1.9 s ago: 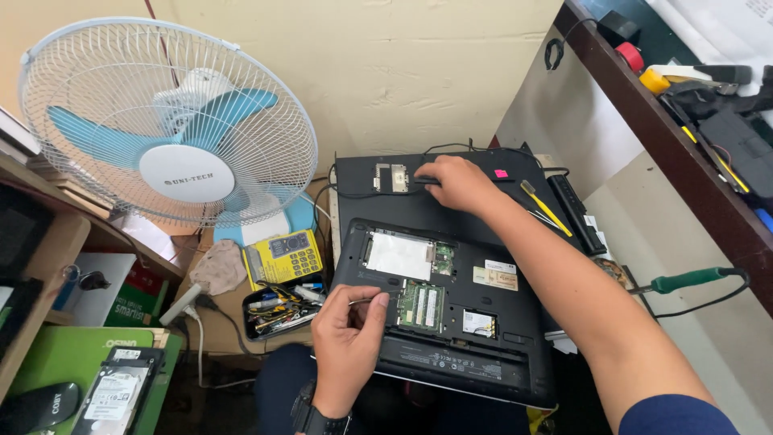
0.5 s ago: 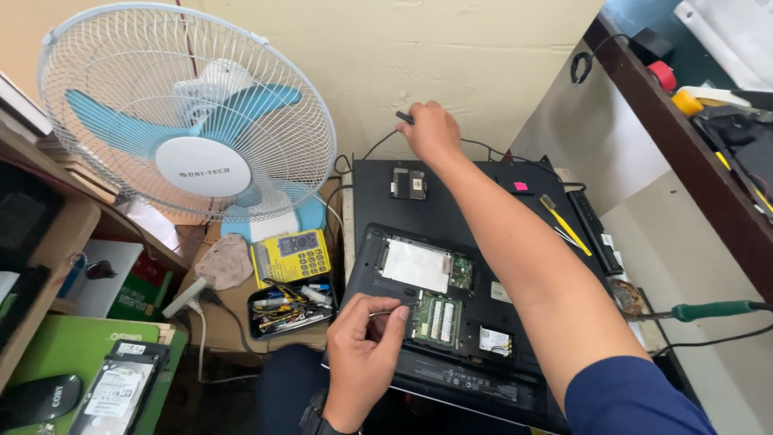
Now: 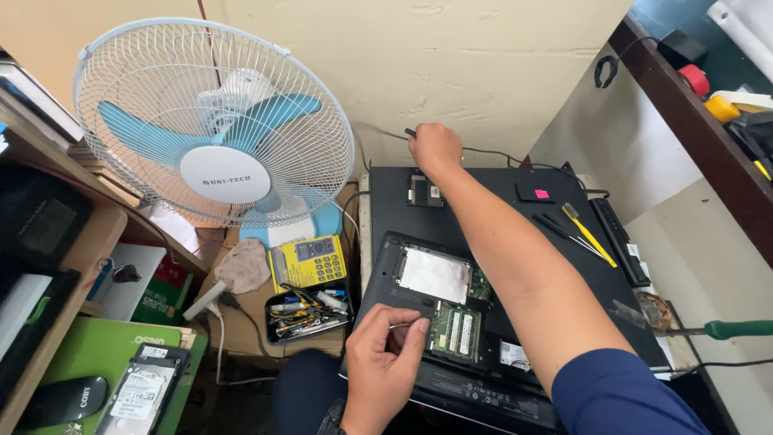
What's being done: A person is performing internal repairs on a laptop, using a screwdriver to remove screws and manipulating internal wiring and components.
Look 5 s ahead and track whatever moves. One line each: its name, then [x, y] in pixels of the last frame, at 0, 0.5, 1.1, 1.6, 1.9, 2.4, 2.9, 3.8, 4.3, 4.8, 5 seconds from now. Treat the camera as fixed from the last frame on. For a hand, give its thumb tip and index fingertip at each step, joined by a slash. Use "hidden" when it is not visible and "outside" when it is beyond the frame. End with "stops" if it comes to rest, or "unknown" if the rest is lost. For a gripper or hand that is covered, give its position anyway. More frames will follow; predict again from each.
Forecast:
black-handled screwdriver: [412, 134] [395, 150] [425, 157] [552, 249] [634, 286] [652, 305] [645, 305] [647, 305] [646, 306] [673, 298] [680, 291]
metal tweezers: [406, 324] [410, 325] [412, 322] [431, 316] [443, 319] [445, 312] [448, 316] [503, 316] [561, 331] [567, 332] [555, 322]
thin black cable: [435, 145] [423, 156] [459, 158] stops
left hand: [422, 323]/[421, 321] [425, 324]/[425, 322] [418, 317]/[420, 319] [424, 315]/[420, 310] [430, 317]/[423, 310] [428, 317]/[421, 311] [431, 319]/[424, 316] [478, 324]/[473, 317] [525, 344]/[527, 342] [535, 341]/[527, 325] [525, 335]/[520, 325]
right hand: [412, 138]/[424, 150] [391, 156]/[396, 164] [415, 163]/[416, 166] [545, 260]/[533, 247] [644, 274]/[651, 262] [668, 286]/[659, 281] [661, 282]/[653, 279] [660, 280]/[647, 274] [654, 281]/[642, 275] [697, 289]/[699, 289] [672, 296]/[692, 305]

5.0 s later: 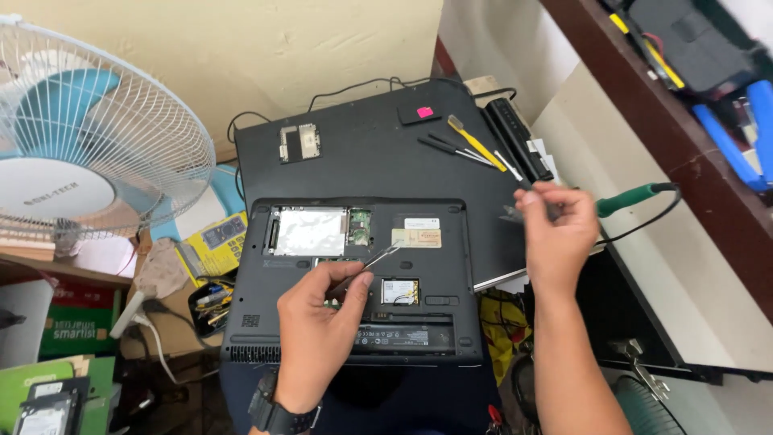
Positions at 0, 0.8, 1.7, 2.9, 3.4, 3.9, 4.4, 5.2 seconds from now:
black-handled screwdriver: [529, 188] [521, 214] [501, 217] [498, 211] stops
metal tweezers: [367, 265] [468, 167] [479, 171] stops
left hand: [365, 280]/[363, 271] [459, 162]/[464, 159] [455, 169]/[460, 162] [236, 297]/[227, 270] [237, 299]/[229, 274] [237, 309]/[218, 289] [237, 320]/[218, 299] [238, 320]/[217, 298]
right hand: [529, 194]/[545, 200] [518, 221]/[527, 231] [496, 223]/[505, 229] [453, 244]/[453, 228] [446, 245]/[452, 231] [433, 229]/[438, 214] [423, 221]/[424, 210] [386, 286]/[375, 280]

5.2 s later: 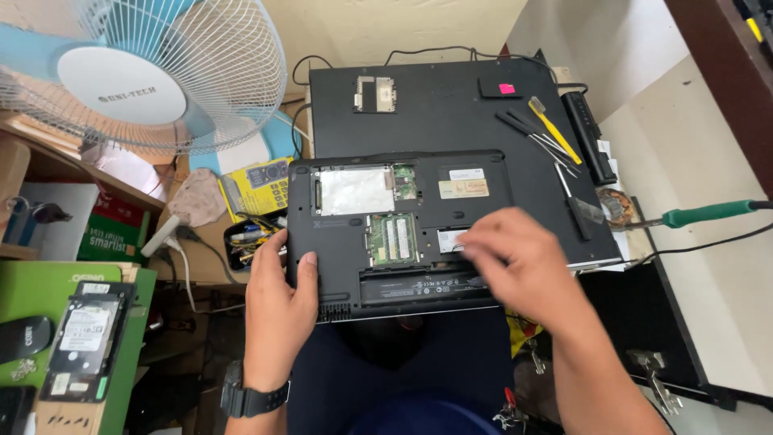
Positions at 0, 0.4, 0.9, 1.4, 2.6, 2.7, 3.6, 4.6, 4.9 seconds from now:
black laptop with open underside: [401, 234] [412, 232] [406, 237] [398, 240] [384, 242] [386, 241] [410, 232] [413, 235] [416, 235]
left hand: [308, 257]/[284, 232] [279, 265]/[283, 243] [277, 311]/[283, 272] [276, 314]/[281, 274] [289, 298]/[307, 260] [288, 288]/[307, 260] [294, 251]/[284, 217] [300, 251]/[284, 220] [334, 251]/[325, 217]
right hand: [468, 250]/[457, 241] [373, 328]/[369, 305] [357, 316]/[361, 309] [358, 317]/[360, 312] [298, 301]/[292, 282] [300, 301]/[291, 284] [441, 169]/[433, 165] [451, 199]/[440, 198] [474, 190]/[462, 186]

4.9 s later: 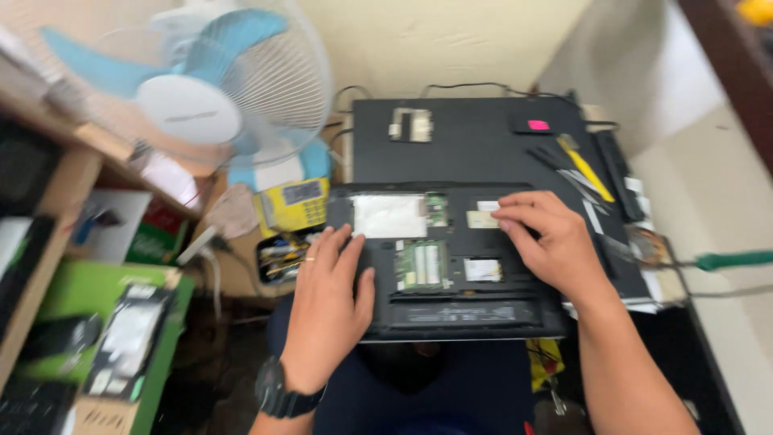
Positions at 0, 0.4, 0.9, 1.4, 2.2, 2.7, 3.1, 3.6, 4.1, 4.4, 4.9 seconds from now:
black-handled screwdriver: [599, 237] [599, 237] [584, 222] [545, 196] [445, 170] [438, 183] stops
left hand: [368, 271]/[362, 238] [411, 273]/[405, 234] [410, 271]/[407, 236] [412, 284]/[411, 256] [408, 295]/[390, 244] [397, 288]/[334, 235] stops
right hand: [504, 221]/[493, 216] [629, 197]/[623, 189] [586, 223]/[582, 208] [553, 197]/[530, 184] [447, 168]/[454, 124] [442, 181]/[436, 154] [437, 179]/[429, 152] [434, 180]/[428, 150] [431, 183]/[427, 150] [426, 185]/[423, 154] [420, 194]/[431, 152]

